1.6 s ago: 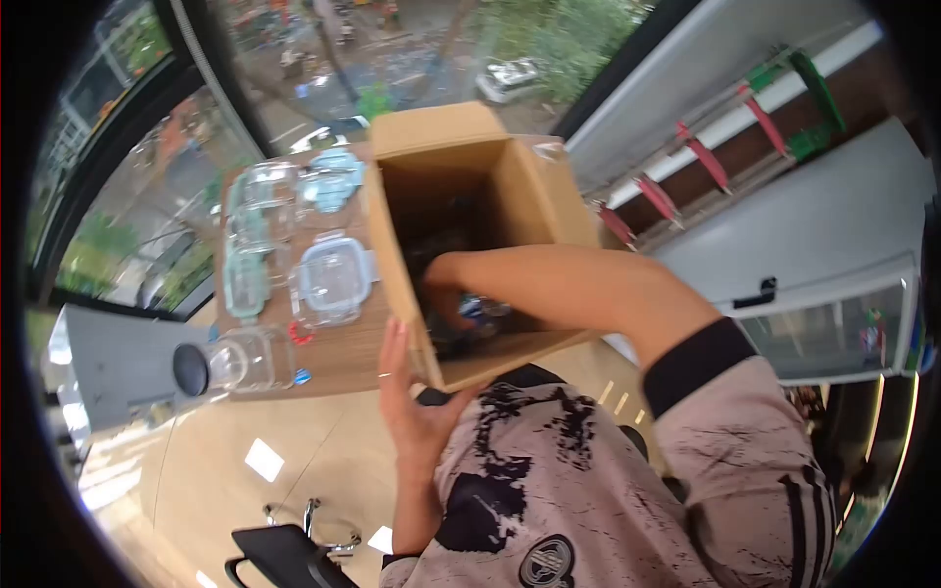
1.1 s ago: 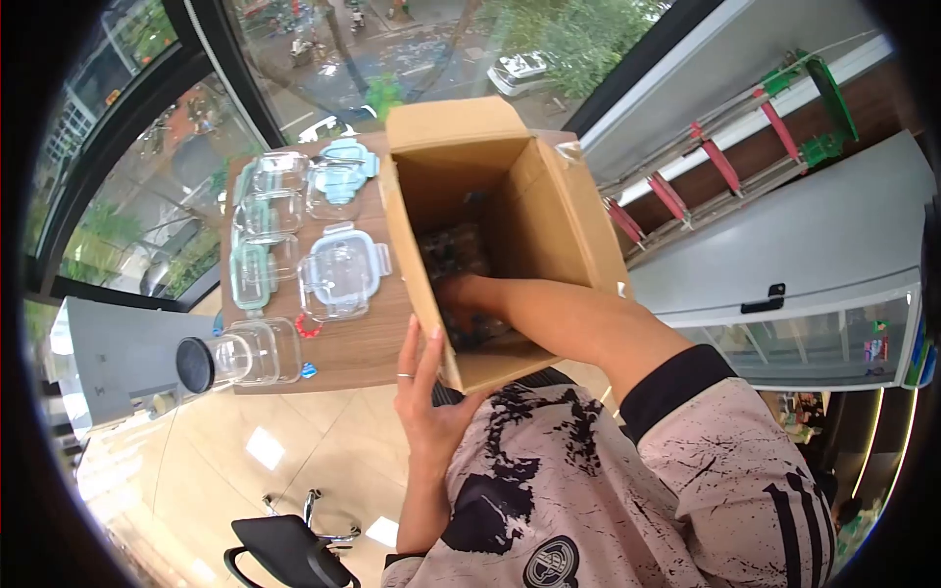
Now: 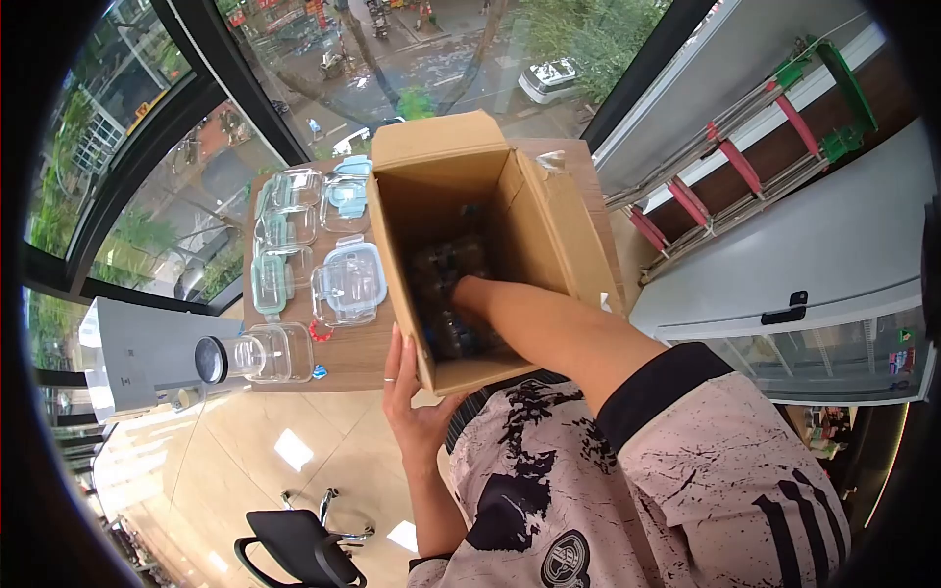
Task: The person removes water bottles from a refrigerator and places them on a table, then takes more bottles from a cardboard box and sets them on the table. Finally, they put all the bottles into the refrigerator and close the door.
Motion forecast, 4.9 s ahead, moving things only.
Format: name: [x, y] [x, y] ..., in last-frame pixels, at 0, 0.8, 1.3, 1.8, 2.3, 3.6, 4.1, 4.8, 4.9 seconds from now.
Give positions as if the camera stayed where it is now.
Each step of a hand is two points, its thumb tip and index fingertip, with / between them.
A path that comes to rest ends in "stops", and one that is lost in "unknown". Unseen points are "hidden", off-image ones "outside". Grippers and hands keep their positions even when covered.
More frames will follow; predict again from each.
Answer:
cardboard LaVie box: [482, 257] [469, 255] [478, 266] [475, 262] [464, 259] [469, 264] [459, 272] stops
blue-capped water bottle: hidden [583, 230] [562, 232] [651, 145] [472, 280] hidden hidden hidden hidden
left hand: [475, 383]/[411, 334] [463, 401]/[383, 351] [425, 333]/[388, 326] [465, 362]/[394, 337] [476, 388]/[393, 333] [463, 379]/[384, 337] [463, 414]/[384, 358] [449, 355]/[412, 350] [440, 356]/[408, 355]
right hand: [475, 330]/[460, 303] [621, 148]/[619, 152] [538, 237]/[565, 221] [624, 195]/[602, 106] [486, 292]/[459, 276] [458, 300]/[434, 279] [509, 125]/[532, 124] [470, 190]/[467, 149] [474, 185]/[465, 152]

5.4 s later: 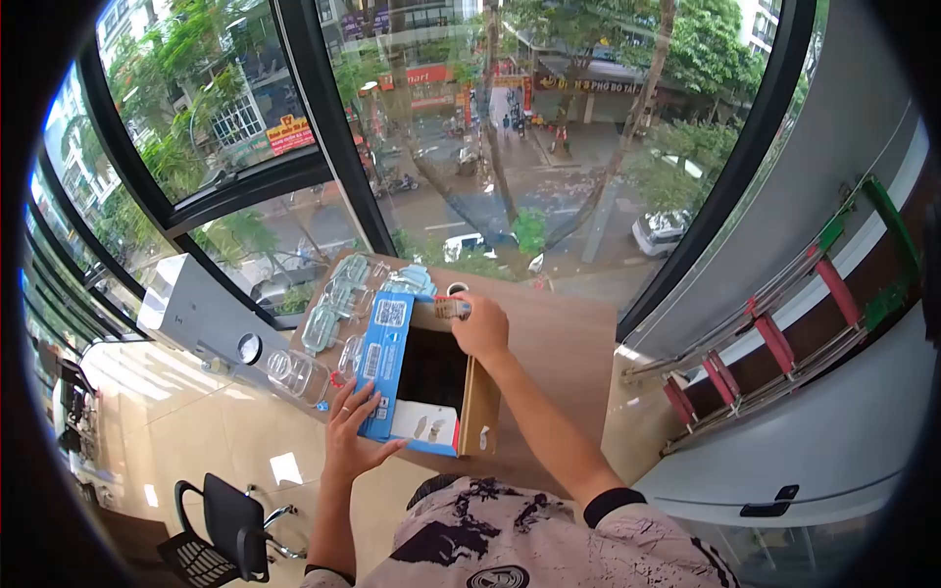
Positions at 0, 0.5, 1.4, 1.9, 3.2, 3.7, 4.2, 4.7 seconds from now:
cardboard LaVie box: [423, 375] [419, 372] [404, 371] [407, 377] [415, 388] [419, 388] [417, 386] [410, 380]
left hand: [400, 438]/[379, 400] [390, 385]/[382, 358] [402, 384]/[396, 344] [396, 381]/[395, 342] [402, 381]/[360, 373] [400, 378]/[361, 374] [399, 382]/[360, 378] [387, 396]/[356, 371]
right hand: [456, 321]/[457, 298] [476, 355]/[516, 335] [431, 397]/[435, 370] [438, 394]/[444, 367] [438, 392]/[435, 362] [434, 393]/[434, 361] [433, 391]/[433, 361] [437, 393]/[449, 356]

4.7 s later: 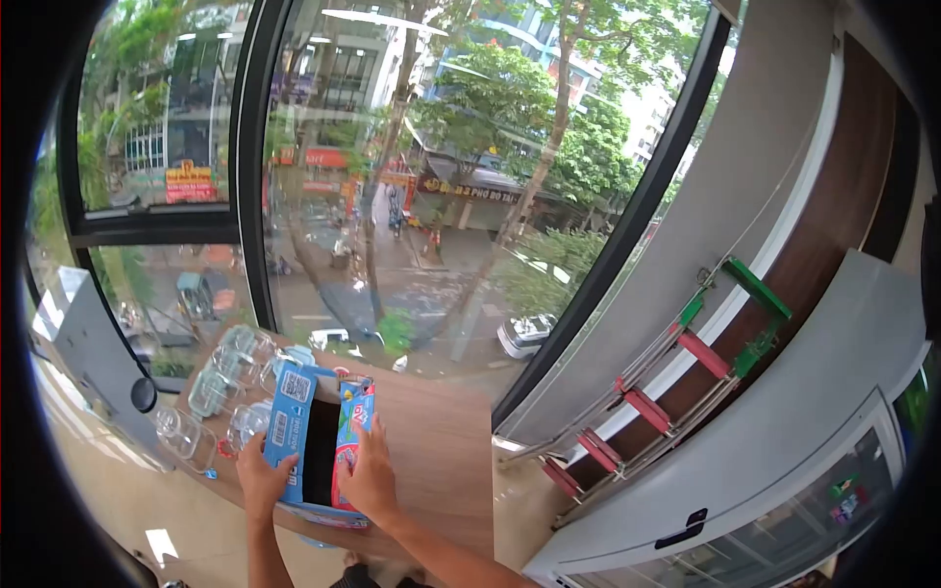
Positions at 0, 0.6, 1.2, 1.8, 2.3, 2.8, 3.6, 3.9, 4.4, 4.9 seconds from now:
cardboard LaVie box: [321, 444] [303, 431] [325, 430] [326, 424] [307, 439] [315, 440] [331, 431] [323, 434] [301, 438] [318, 446]
left hand: [294, 462]/[262, 435] [293, 471]/[269, 431] [311, 480]/[282, 413] [213, 441]/[194, 405] [270, 450]/[252, 420] [294, 520]/[282, 450] [299, 512]/[282, 460] [299, 512]/[283, 463] [292, 512]/[278, 461] [282, 482]/[273, 450]
right hand: [346, 457]/[357, 422] [353, 463]/[372, 416] [341, 482]/[363, 423] [413, 458]/[430, 428] [306, 508]/[308, 497] [325, 406]/[330, 381] [314, 447]/[323, 441] [326, 481]/[322, 469] [314, 483]/[316, 474] [304, 426]/[323, 411]

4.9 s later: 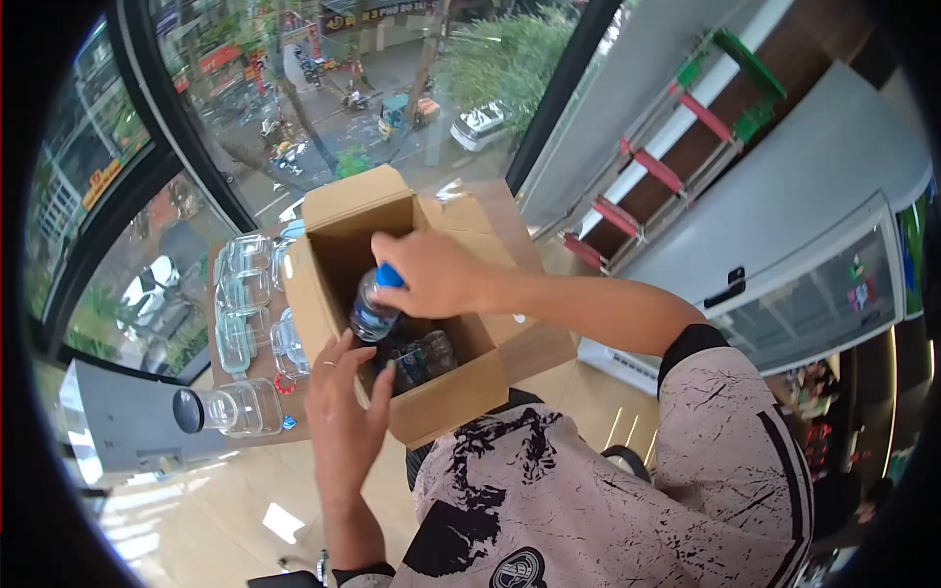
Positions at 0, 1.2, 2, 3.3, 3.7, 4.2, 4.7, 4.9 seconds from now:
cardboard LaVie box: [404, 309] [362, 324] [362, 324] [402, 315] [403, 293] [380, 317] [402, 287] [402, 290]
blue-capped water bottle: [421, 360] hidden [586, 312] hidden hidden hidden hidden hidden
blue-capped water bottle: [378, 304] [500, 256] stops
left hand: [394, 381]/[364, 350] [386, 374]/[374, 345] [598, 314]/[603, 279] [367, 430]/[351, 422] [418, 413]/[385, 390] [406, 414]/[394, 393] [424, 417]/[408, 402] [426, 416]/[406, 397]
right hand: [379, 295]/[392, 262] [494, 252]/[504, 244] [602, 329]/[570, 285] [510, 271]/[515, 246] [394, 337]/[393, 323] [389, 361]/[383, 353] [384, 362]/[377, 351] [392, 363]/[383, 351]

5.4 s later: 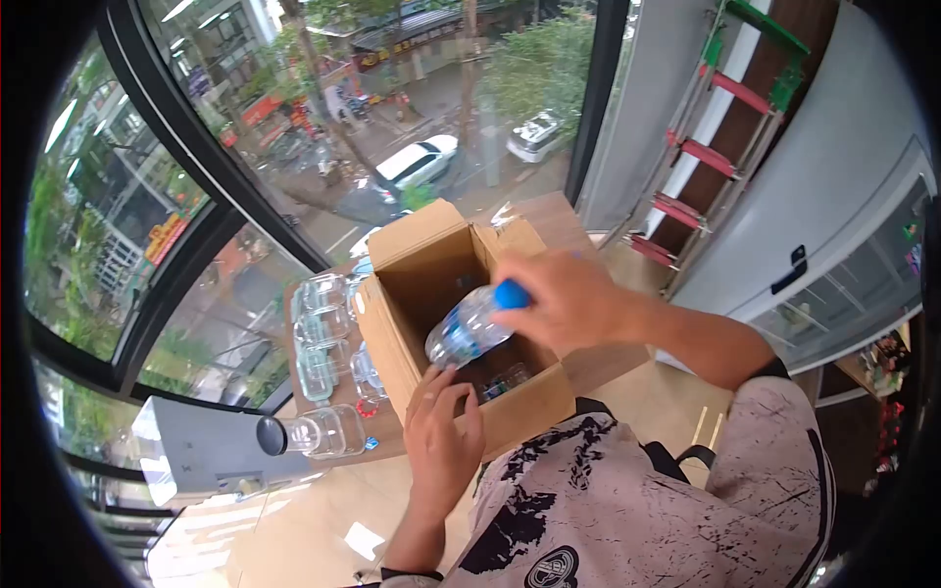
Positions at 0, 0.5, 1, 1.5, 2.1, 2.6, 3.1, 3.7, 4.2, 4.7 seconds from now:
blue-capped water bottle: [473, 326] [653, 281] [598, 293] [586, 294] stops
blue-capped water bottle: hidden hidden hidden hidden [674, 354] [577, 338] [559, 314] hidden hidden hidden
left hand: [476, 399]/[465, 388] [495, 388]/[501, 373] [509, 387]/[507, 371] [494, 379]/[485, 356] [698, 394]/[667, 339] [591, 340]/[580, 322] [580, 309]/[549, 303] [608, 417]/[580, 411] [515, 511]/[501, 513] [474, 518]/[455, 515]
right hand: [503, 320]/[512, 287] [648, 272]/[660, 266] [596, 292]/[608, 287] [587, 301]/[589, 281] [667, 256]/[672, 200] [648, 304]/[655, 272] [648, 300]/[657, 266] [490, 364]/[479, 351] [467, 350]/[464, 340] [471, 364]/[467, 347]

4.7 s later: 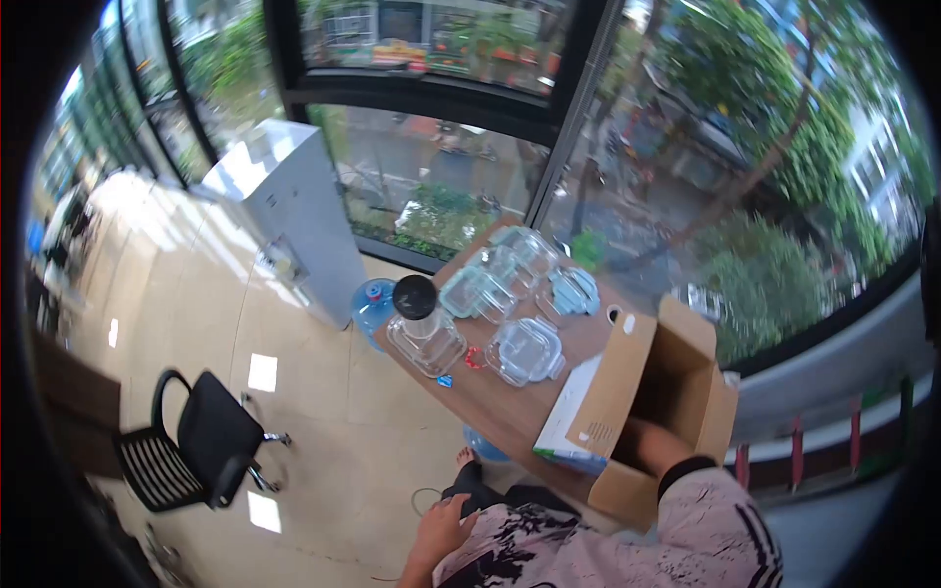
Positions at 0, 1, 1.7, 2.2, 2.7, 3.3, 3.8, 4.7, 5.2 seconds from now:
cardboard LaVie box: [644, 409] [644, 409] [644, 409] [644, 409] [644, 409] [644, 409] [644, 409] [645, 464] [384, 559]
blue-capped water bottle: hidden [628, 425] [704, 488] [758, 520] [672, 530] [647, 483] [661, 491] stops
blue-capped water bottle: hidden [650, 413] [737, 462] [809, 542] [712, 512] [671, 485] [670, 484] [654, 530] outside
left hand: [479, 517]/[465, 500] [573, 479]/[576, 439] [723, 411]/[714, 434] [720, 541]/[718, 505] [660, 547]/[653, 521] [636, 488]/[639, 470] [636, 517]/[628, 484] [590, 540]/[588, 533] outside
right hand: [586, 422]/[593, 409] [627, 414]/[634, 417] [736, 481]/[729, 470] [833, 538]/[822, 511] [711, 511]/[716, 498] [671, 489]/[682, 473] [671, 487]/[681, 476] [724, 500]/[719, 494] outside

